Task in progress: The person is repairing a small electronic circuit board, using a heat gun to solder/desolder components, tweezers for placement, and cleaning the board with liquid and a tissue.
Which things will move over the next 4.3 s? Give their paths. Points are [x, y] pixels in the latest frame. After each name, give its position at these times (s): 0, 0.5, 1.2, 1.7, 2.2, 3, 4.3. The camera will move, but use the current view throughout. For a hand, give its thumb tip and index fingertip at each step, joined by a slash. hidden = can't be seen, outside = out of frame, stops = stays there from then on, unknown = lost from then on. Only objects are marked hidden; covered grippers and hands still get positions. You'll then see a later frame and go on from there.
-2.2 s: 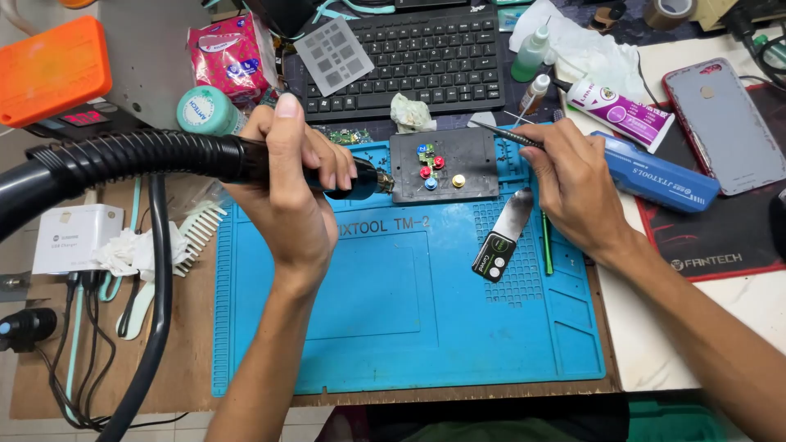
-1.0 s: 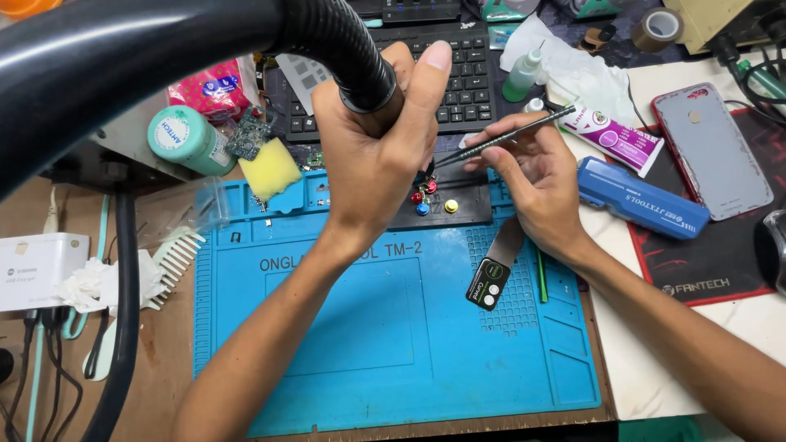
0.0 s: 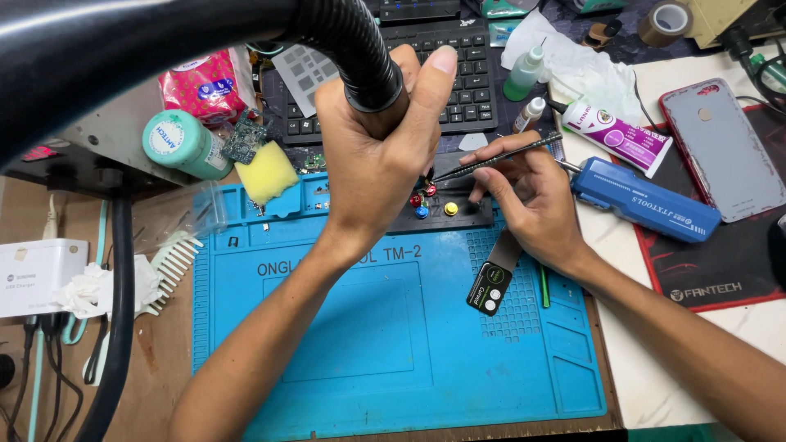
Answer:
black heat gun with hose: [381, 113] [385, 115] [391, 119] [390, 116] [386, 113] [384, 114] [99, 230]
black tweezers: [497, 158] [497, 160] [495, 162] [494, 163] [490, 165] [488, 166] [400, 199]
left hand: [449, 56]/[399, 133] [450, 60]/[399, 138] [457, 63]/[410, 142] [458, 65]/[409, 141] [454, 59]/[402, 137] [451, 56]/[396, 136] [148, 147]/[167, 227]
right hand: [481, 169]/[480, 158] [481, 171]/[480, 160] [477, 174]/[477, 163] [474, 174]/[474, 164] [471, 175]/[469, 166] [469, 176]/[467, 168] [385, 212]/[381, 208]

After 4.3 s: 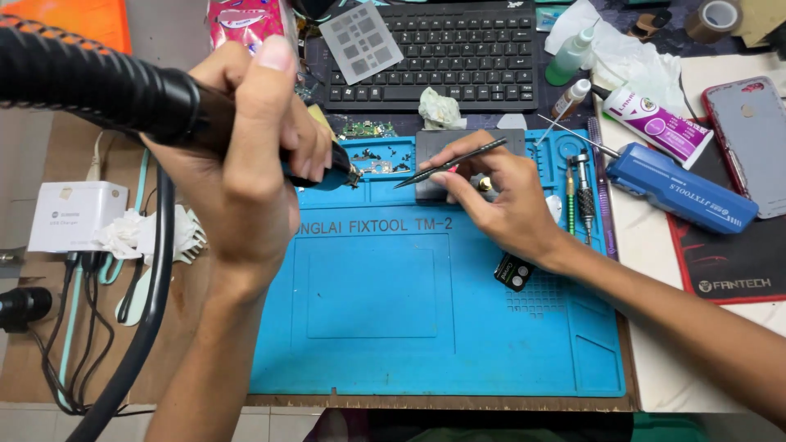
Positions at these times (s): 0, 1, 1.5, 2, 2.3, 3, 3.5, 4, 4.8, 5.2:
black heat gun with hose: [221, 126] [86, 193] [215, 143] [405, 101] [411, 100] [402, 96] [316, 128] [42, 218] [8, 242] [84, 203]
black tweezers: [452, 162] [349, 177] [520, 122] [526, 141] [527, 141] [524, 142] [520, 138] [382, 160] [336, 171] [418, 155]
left hand: [279, 49]/[271, 138] [119, 125]/[143, 196] [267, 82]/[270, 157] [460, 46]/[418, 118] [466, 49]/[428, 120] [463, 43]/[424, 116] [371, 73]/[358, 144] [68, 141]/[115, 207] [31, 175]/[83, 232] [116, 138]/[151, 198]
right hand: [436, 174]/[431, 170] [336, 191]/[334, 182] [503, 134]/[507, 119] [509, 148]/[507, 138] [509, 149]/[505, 140] [505, 149]/[503, 141] [502, 146]/[501, 134] [365, 172]/[365, 165] [325, 183]/[325, 180] [404, 168]/[398, 156]

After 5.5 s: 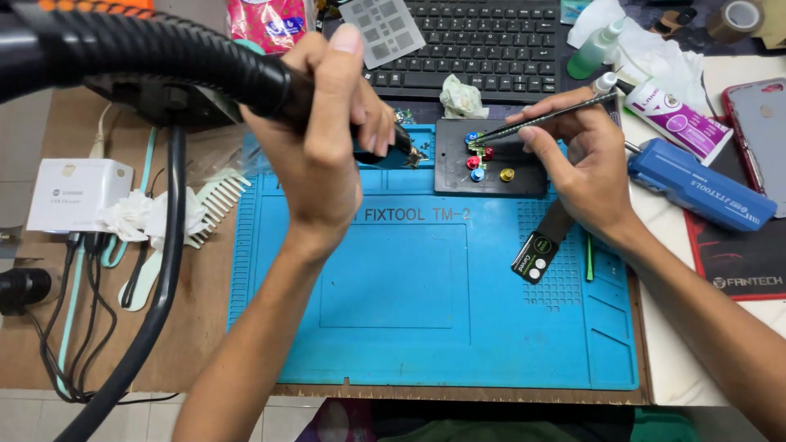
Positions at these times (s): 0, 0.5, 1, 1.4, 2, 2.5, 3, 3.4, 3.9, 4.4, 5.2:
black heat gun with hose: [300, 101] [446, 62] [449, 65] [439, 64] [473, 70] [482, 76] [494, 83] [495, 82] [495, 84] [497, 87] [479, 86]
black tweezers: [543, 118] [555, 125] [551, 127] [584, 109] [557, 124] stops
left hand: [354, 41]/[351, 116] [513, 6]/[461, 80] [512, 9]/[465, 79] [502, 11]/[452, 83] [537, 16]/[482, 93] [545, 19]/[487, 100] [559, 28]/[496, 101] [561, 30]/[499, 102] [559, 30]/[497, 102] [562, 31]/[503, 102] [542, 38]/[487, 110]
right hand: [525, 127]/[528, 113] [537, 132]/[539, 119] [533, 133]/[530, 124] [563, 114]/[571, 103] [537, 131]/[537, 120] stops

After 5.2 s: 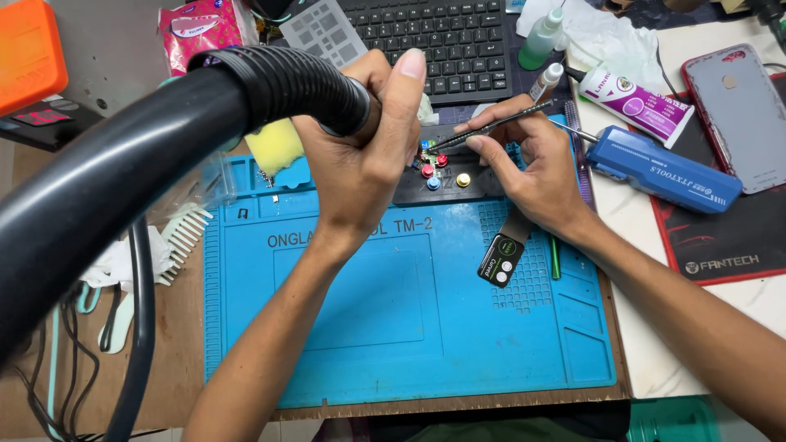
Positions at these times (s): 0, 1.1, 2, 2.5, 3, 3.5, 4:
black heat gun with hose: [366, 118] [359, 123] [221, 81] [152, 91] [97, 99] [229, 118] [310, 97]
black tweezers: [491, 125] [491, 125] [485, 125] [339, 187] [331, 184] [482, 105] [492, 123]
left hand: [416, 64]/[383, 139] [411, 66]/[380, 136] [276, 6]/[277, 94] unknown
right hand: [472, 135]/[471, 126] [473, 134]/[471, 125] [464, 137]/[464, 126] [326, 196]/[326, 190] [321, 195]/[312, 180] [460, 117]/[466, 106] [472, 132]/[470, 122]

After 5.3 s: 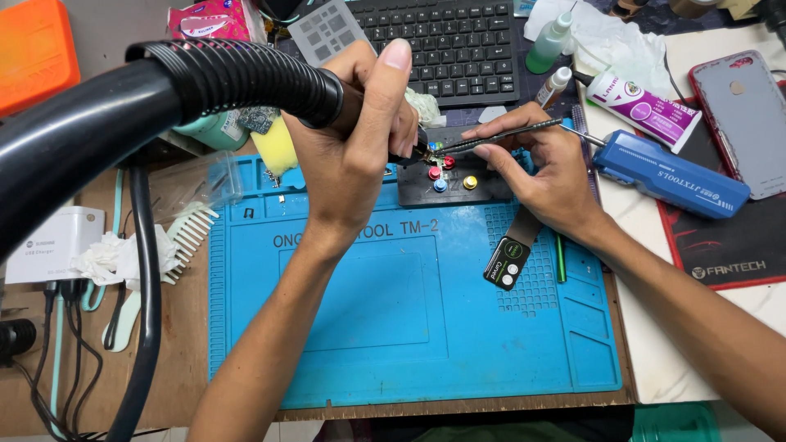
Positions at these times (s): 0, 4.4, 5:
black heat gun with hose: [346, 108] hidden outside
black tweezers: [497, 136] [189, 302] [223, 299]
right hand: [480, 143]/[473, 135] [174, 318]/[165, 319] [206, 340]/[209, 318]

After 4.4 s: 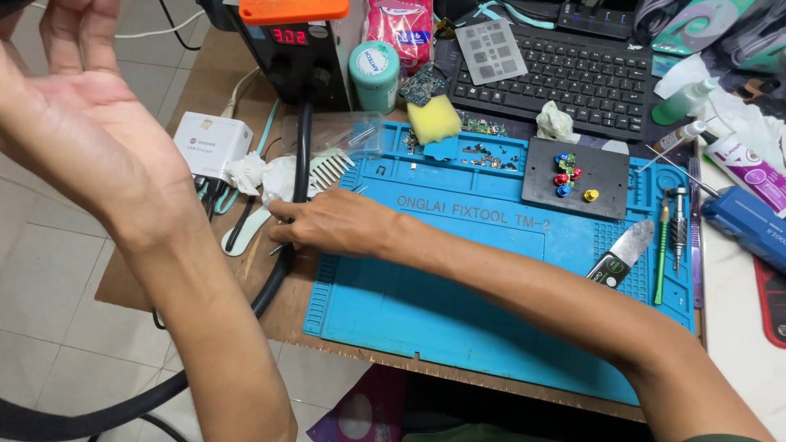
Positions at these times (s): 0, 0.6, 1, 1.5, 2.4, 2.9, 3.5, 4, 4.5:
black heat gun with hose: hidden outside outside outside [226, 7] [280, 34] [280, 34] [280, 34] hidden
black tweezers: [313, 223] [349, 227] [352, 229] [357, 230] [379, 238] [465, 245] [674, 176] [679, 183] [652, 195]
right hand: [300, 231]/[294, 230] [330, 257]/[337, 239] [331, 255]/[339, 238] [335, 258]/[341, 239] [361, 261]/[339, 248] [460, 263]/[462, 249] [672, 188]/[672, 149] [680, 185]/[684, 151] [676, 190]/[669, 177]

